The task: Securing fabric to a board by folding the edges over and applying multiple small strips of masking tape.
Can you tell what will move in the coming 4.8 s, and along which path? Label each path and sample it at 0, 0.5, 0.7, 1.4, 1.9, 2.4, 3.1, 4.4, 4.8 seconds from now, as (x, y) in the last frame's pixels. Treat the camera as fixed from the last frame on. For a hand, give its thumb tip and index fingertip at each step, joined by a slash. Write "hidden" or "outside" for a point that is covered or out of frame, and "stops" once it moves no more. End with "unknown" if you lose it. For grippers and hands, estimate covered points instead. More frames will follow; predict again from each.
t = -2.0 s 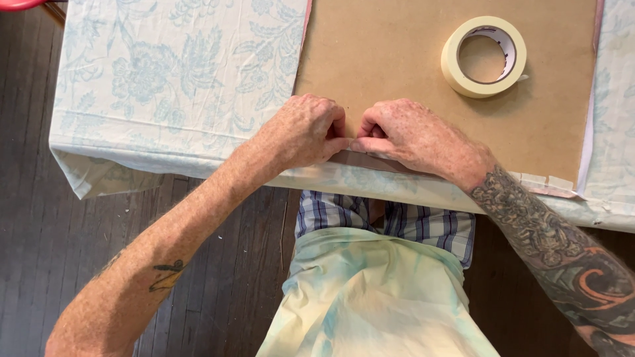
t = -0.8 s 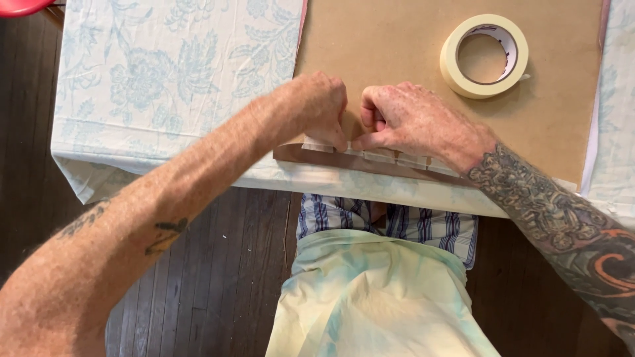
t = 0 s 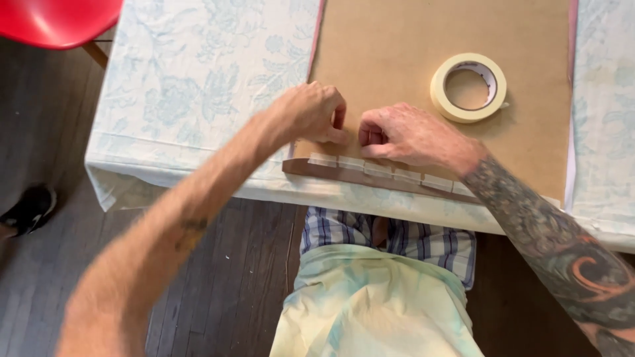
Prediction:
roll of masking tape: (468, 87) (468, 87) (468, 87) (468, 87) (468, 87) (475, 86) (506, 92) (509, 86) (479, 98)
pink-brown fabric: (402, 185) (402, 186) (402, 187) (421, 217) (420, 191) stops
small masking tape strip: hidden hidden hidden hidden hidden hidden (536, 128) (498, 168) (339, 161)
left hand: (344, 137)/(338, 131) (350, 198)/(342, 163) (363, 207)/(349, 162) (427, 220)/(438, 211) (361, 168)/(369, 134) (492, 139)/(509, 95) (516, 127)/(517, 122) (525, 115)/(569, 69) (283, 188)/(278, 174)
right hand: (359, 154)/(372, 151) (363, 168)/(382, 171) (358, 167)/(374, 171) (461, 126)/(455, 125) (475, 119)/(478, 96) (506, 123)/(515, 103) (546, 131)/(549, 112) (489, 184)/(505, 158) (346, 166)/(340, 156)

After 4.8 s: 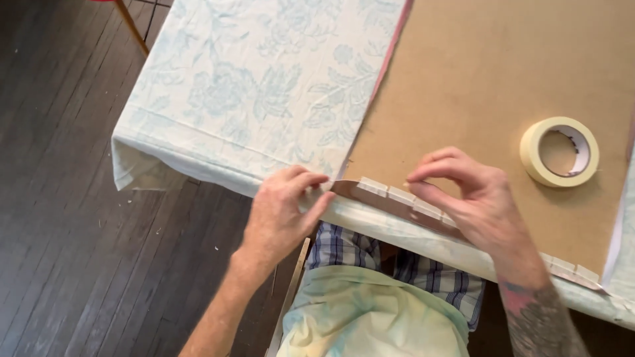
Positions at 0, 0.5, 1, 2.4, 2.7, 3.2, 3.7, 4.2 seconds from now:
pink-brown fabric: (444, 228) (407, 215) stops
small masking tape strip: (408, 185) (363, 169) (352, 174) (347, 177) (346, 177) (344, 177) (349, 178) (352, 179)
left hand: (332, 197)/(328, 181) (336, 180)/(328, 186) stops
right hand: (414, 193)/(410, 181) (361, 175)/(361, 166) (349, 179)/(350, 175) (347, 180)/(353, 164) (345, 179)/(353, 165) (343, 181)/(352, 162) (348, 183)/(367, 162) (357, 183)/(362, 164)

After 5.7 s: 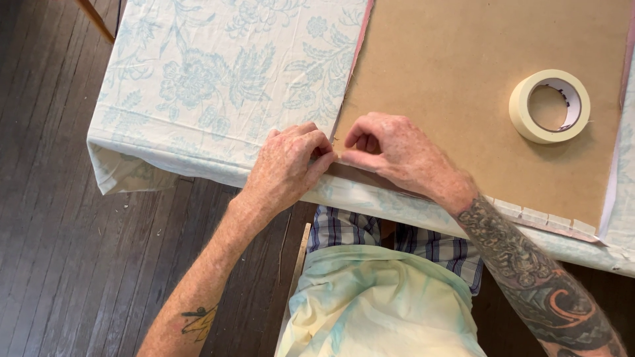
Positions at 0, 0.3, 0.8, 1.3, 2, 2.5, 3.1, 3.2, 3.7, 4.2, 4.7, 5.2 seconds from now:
pink-brown fabric: (402, 190) (400, 190) (429, 196) (428, 197) (425, 195) (427, 197) stops
small masking tape strip: (340, 157) (341, 157) (344, 160) (342, 158) (343, 160) (357, 165) stops
left hand: (331, 158)/(326, 157) (332, 158)/(327, 159) (332, 157)/(327, 158) (332, 156)/(327, 157) (332, 164)/(329, 161) (353, 168)/(349, 155) (348, 166)/(351, 160) (347, 163)/(349, 159) stops
right hand: (341, 158)/(348, 152) (343, 160)/(351, 157) (344, 157)/(351, 156) (349, 158)/(361, 161) (345, 162)/(350, 158) (359, 170)/(370, 170) (363, 167)/(379, 169) (362, 169)/(380, 169) (361, 169)/(376, 171) (359, 171)/(384, 174) (360, 168)/(385, 169) (361, 166)/(380, 168)

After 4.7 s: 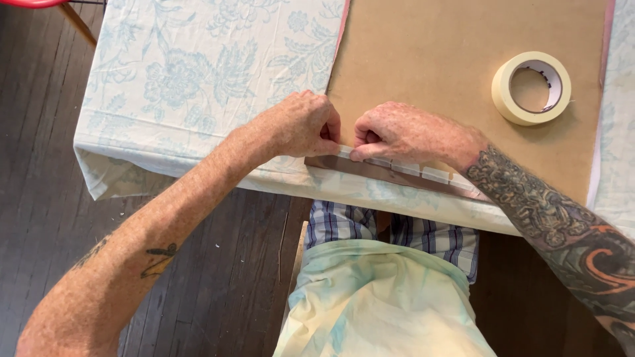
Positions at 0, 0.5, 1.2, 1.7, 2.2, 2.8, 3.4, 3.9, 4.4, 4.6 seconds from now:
pink-brown fabric: (422, 183) (422, 183) (424, 186) (425, 185) (425, 185) (422, 187) (427, 185) (431, 186) (437, 183) (440, 184)
left hand: (336, 151)/(335, 148) (335, 151)/(337, 148) (332, 151)/(334, 150) (331, 151)/(335, 149) (330, 147)/(334, 145) (331, 153)/(320, 135) (330, 159)/(307, 132) (328, 160)/(307, 133) (323, 157)/(303, 130) (318, 132)/(313, 114)
right hand: (350, 158)/(375, 156) (351, 156)/(370, 156) (351, 155)/(366, 154) (351, 154)/(367, 152) (350, 154)/(365, 151) (358, 158)/(363, 148) (357, 157)/(366, 149) (360, 154)/(369, 150) stops

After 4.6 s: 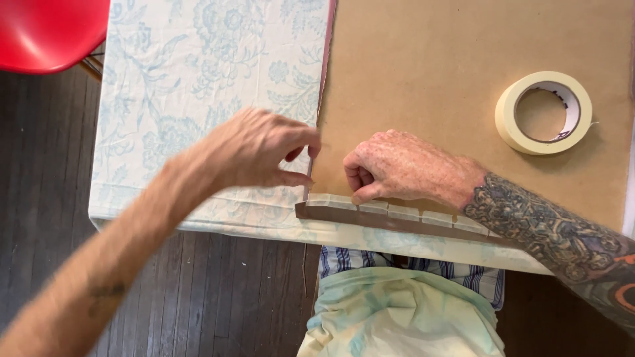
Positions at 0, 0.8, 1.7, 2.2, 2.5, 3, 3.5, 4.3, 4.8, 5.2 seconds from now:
pink-brown fabric: (437, 229) (443, 232) (380, 224) (389, 222) (401, 223) (403, 225) (409, 227) (487, 247) (479, 244) (443, 233)
left hand: (305, 182)/(299, 163) (345, 226)/(327, 192) (375, 258)/(350, 215) (388, 245)/(365, 200) (380, 245)/(353, 202) (309, 223)/(303, 210) (295, 211)/(292, 214) (308, 214)/(298, 211) (297, 211)/(290, 215) (298, 209)/(287, 210)
right hand: (353, 202)/(362, 194) (365, 187)/(367, 181) (396, 218)/(365, 199) (413, 218)/(382, 204) (422, 220)/(393, 198) (423, 224)/(402, 212) (422, 222)/(407, 202) (372, 230)/(357, 209) (362, 231)/(348, 213) (334, 230)/(307, 210)

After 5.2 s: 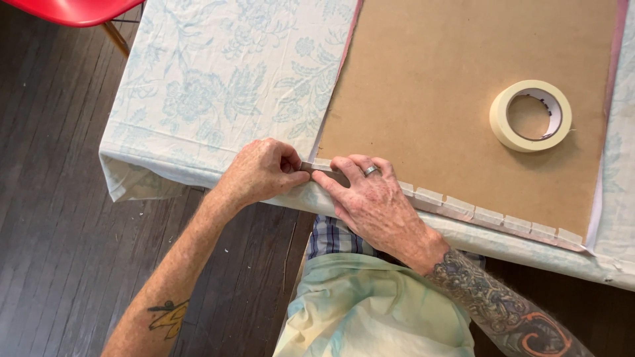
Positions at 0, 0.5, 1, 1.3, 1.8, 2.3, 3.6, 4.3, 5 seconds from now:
pink-brown fabric: (437, 210) (434, 210) (434, 210) (435, 210) (357, 187) (407, 201) (406, 201) (400, 200) (399, 200)
right hand: (337, 197)/(316, 173) (338, 199)/(317, 174) (339, 199)/(314, 175) (342, 196)/(322, 175) (321, 160)/(320, 162) (317, 164)/(323, 161) (318, 165)/(327, 159) (316, 162)/(330, 158) (314, 161)/(326, 157)

